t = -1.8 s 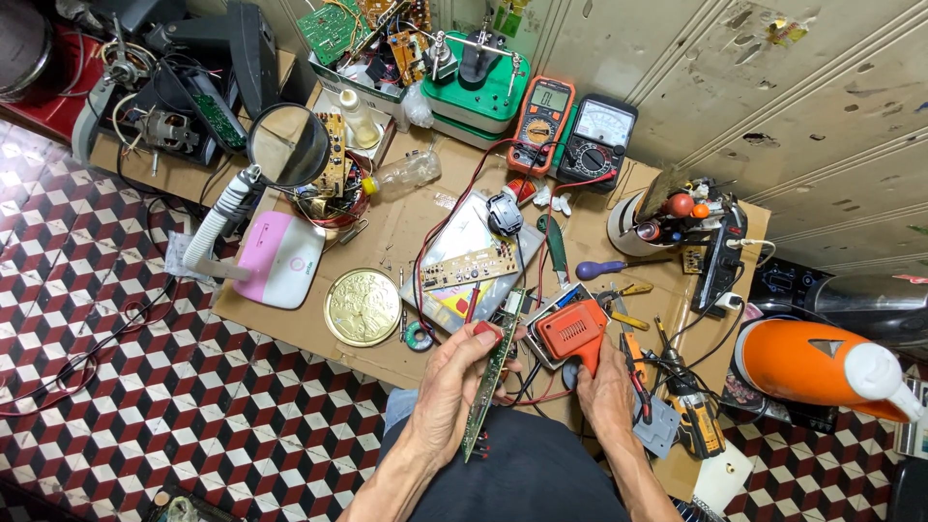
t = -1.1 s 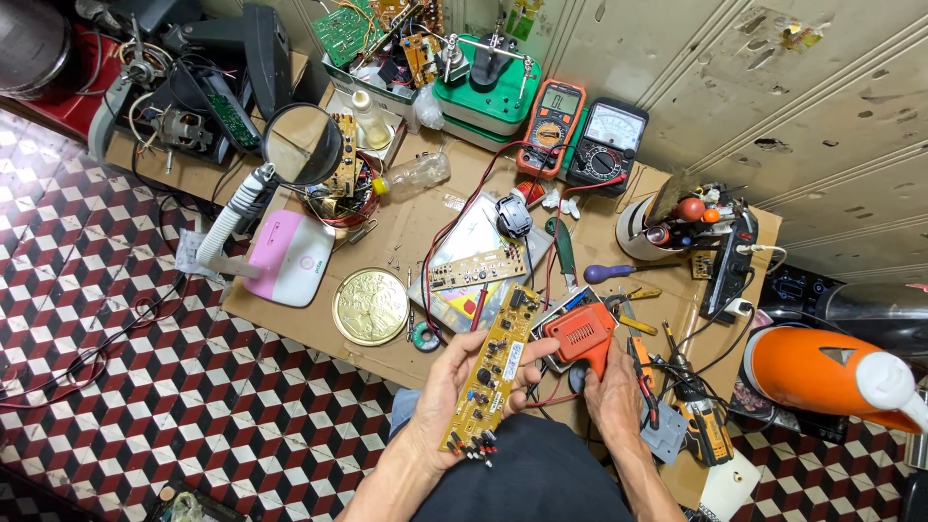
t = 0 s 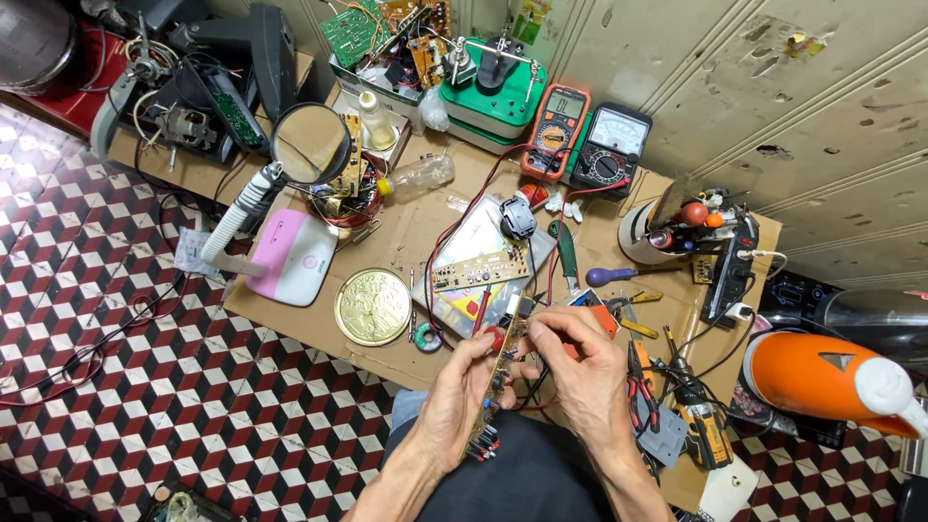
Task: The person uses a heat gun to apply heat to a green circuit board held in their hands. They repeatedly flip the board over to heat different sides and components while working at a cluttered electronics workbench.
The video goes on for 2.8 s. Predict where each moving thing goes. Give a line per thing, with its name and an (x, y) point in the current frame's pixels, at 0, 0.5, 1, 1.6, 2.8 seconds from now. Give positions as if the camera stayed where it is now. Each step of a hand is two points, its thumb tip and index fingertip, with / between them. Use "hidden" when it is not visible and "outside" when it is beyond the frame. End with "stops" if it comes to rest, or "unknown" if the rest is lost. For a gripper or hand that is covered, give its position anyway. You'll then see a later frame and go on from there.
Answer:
long green and tan circuit board: (497, 380) (496, 380) (498, 383) (500, 381) (493, 344)
left hand: (484, 334)/(521, 341) (486, 334)/(520, 336) (489, 340)/(510, 343) (493, 344)/(508, 340) (521, 338)/(518, 321)
right hand: (537, 333)/(535, 325) (532, 334)/(526, 327) (534, 335)/(527, 326) (538, 340)/(529, 332) (580, 348)/(573, 332)

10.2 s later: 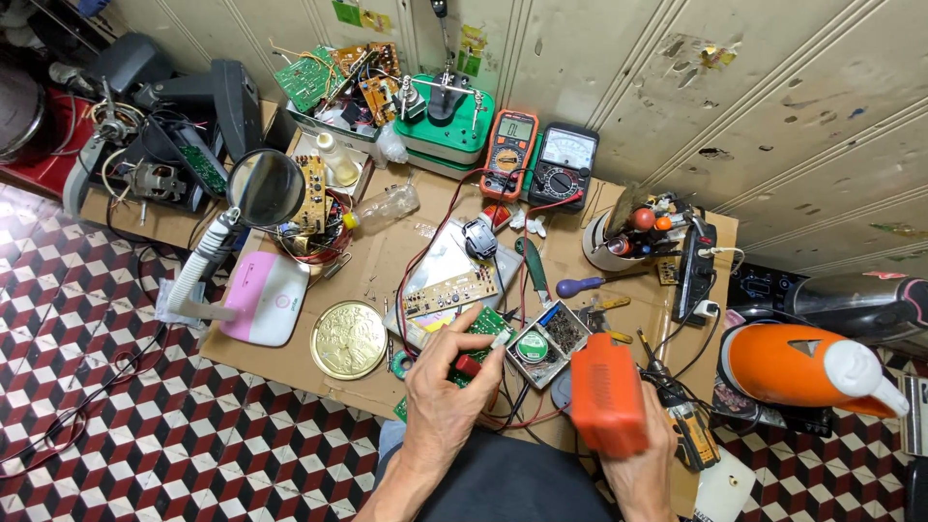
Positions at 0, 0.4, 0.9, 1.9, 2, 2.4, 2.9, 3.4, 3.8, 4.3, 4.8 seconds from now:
long green and tan circuit board: (458, 362) (449, 364) (437, 363) (448, 375) (449, 375) (437, 354) (449, 356) (458, 357) (456, 373) (468, 382) (451, 352)
orange soldering heat gun: (608, 396) (560, 368) (529, 353) (607, 402) (607, 401) (605, 404) (618, 401) (611, 395) (596, 418) (623, 397) (644, 380)
left hand: (496, 353)/(483, 340) (502, 362)/(491, 348) (477, 358)/(467, 344) (470, 339)/(467, 333) (472, 339)/(468, 332) (474, 342)/(467, 334) (484, 341)/(476, 331) (488, 336)/(479, 328) (487, 334)/(478, 324) (492, 334)/(488, 327) (474, 324)/(466, 313)
right hand: (592, 407)/(615, 375) (592, 400)/(600, 358) (555, 384)/(565, 342) (553, 422)/(554, 414) (553, 419)/(552, 415) (557, 425)/(560, 409) (554, 418)/(558, 399) (554, 402)/(543, 393) (559, 423)/(583, 383) (555, 405)/(552, 391) (593, 387)/(577, 384)

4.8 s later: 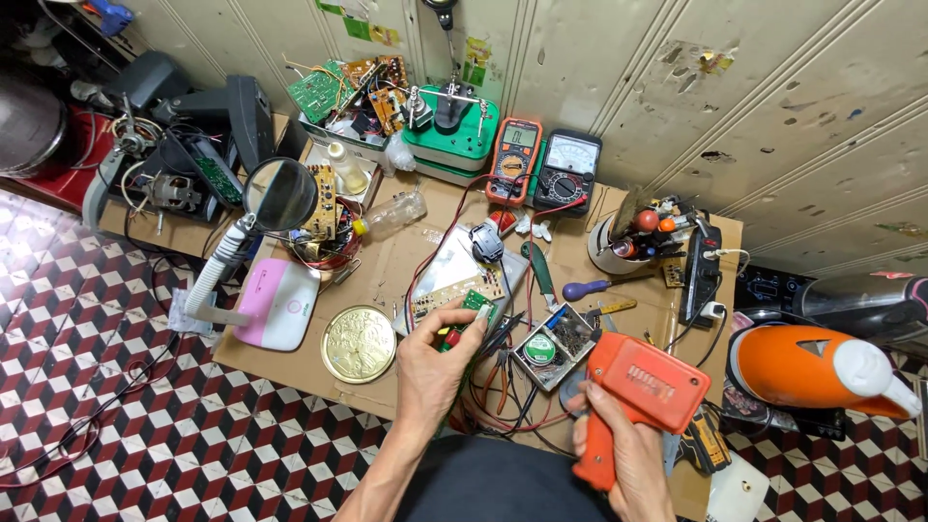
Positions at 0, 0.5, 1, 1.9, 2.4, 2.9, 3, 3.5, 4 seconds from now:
long green and tan circuit board: (455, 355) (458, 385) (452, 388) (436, 402) (462, 376) (419, 341) (411, 335) (390, 317) (387, 307)
orange soldering heat gun: (645, 383) (587, 380) (587, 373) (537, 347) stops
red and black handled pliers: (623, 388) (623, 388) (622, 390) (621, 392) (639, 396) (571, 403) (533, 391) (489, 358) (489, 355)
left hand: (478, 327)/(471, 317) (452, 315)/(475, 312) (443, 316)/(480, 310) (438, 334)/(457, 335) (491, 370)/(491, 352) (463, 345)/(458, 323) (454, 338)/(450, 316) (442, 330)/(440, 307) (438, 320)/(437, 296)
right hand: (596, 391)/(580, 388) (573, 406)/(588, 389) (576, 388)/(596, 361) (625, 382)/(636, 382) (640, 397)/(640, 401) (572, 420)/(564, 408) (530, 418)/(535, 395) (514, 404)/(528, 354) (500, 393)/(517, 347)

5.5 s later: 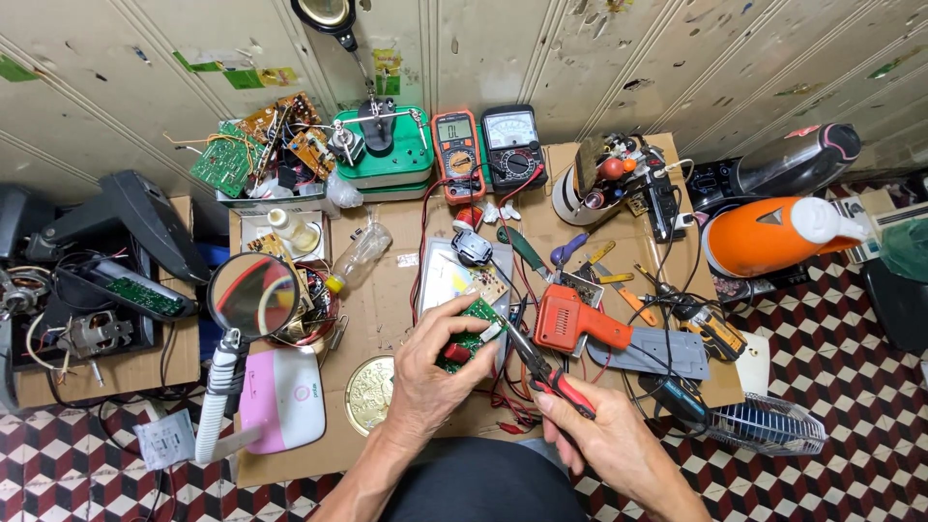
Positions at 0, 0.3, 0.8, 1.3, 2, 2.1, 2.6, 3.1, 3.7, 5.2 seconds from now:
long green and tan circuit board: (455, 348) (458, 346) (469, 396) (470, 400) (440, 413) (437, 414) (469, 398) (478, 421) (475, 407) (474, 402)
orange soldering heat gun: (563, 319) (563, 319) (563, 319) (565, 319) (597, 430) (593, 437) (617, 445) (626, 449) (620, 437) (611, 424)
red and black handled pliers: (548, 374) (570, 381) (653, 319) (638, 337) stops
left hand: (493, 349)/(482, 327) (489, 334)/(483, 324) (480, 332)/(482, 331) (485, 351)/(486, 347) (472, 402)/(460, 390) (467, 402)/(456, 390) (484, 366)/(474, 356) (498, 391)/(481, 383) (498, 395)/(481, 385) (502, 395)/(487, 388)
right hand: (545, 398)/(550, 431) (568, 401)/(558, 419) (641, 332)/(662, 330) (591, 351)/(592, 308) (562, 460)/(571, 436) (555, 465)/(566, 444) (576, 472)/(572, 449) (586, 471)/(593, 448) (596, 475)/(597, 443) (592, 457)/(601, 411)

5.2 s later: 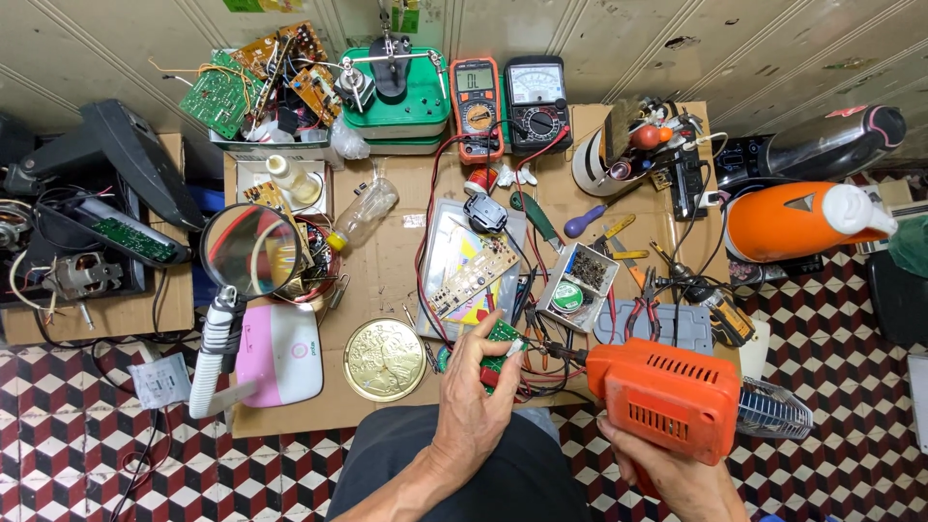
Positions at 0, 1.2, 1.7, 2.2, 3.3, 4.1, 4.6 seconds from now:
long green and tan circuit board: (489, 362) (490, 363) (488, 358) (491, 352) (486, 378) (513, 366) (528, 356)
orange soldering heat gun: (664, 397) (661, 402) (652, 394) (649, 388) (577, 299) stops
left hand: (518, 356)/(503, 349) (516, 357)/(501, 347) (509, 352)/(496, 342) (509, 346)/(493, 335) (484, 325)/(490, 322) (470, 330)/(486, 318) (439, 340)/(453, 313)
right hand: (603, 422)/(615, 377) (602, 424)/(610, 387) (594, 417)/(597, 393) (592, 410)/(583, 420) (591, 326)/(610, 292) (498, 394)/(517, 334) (506, 382)/(542, 329)

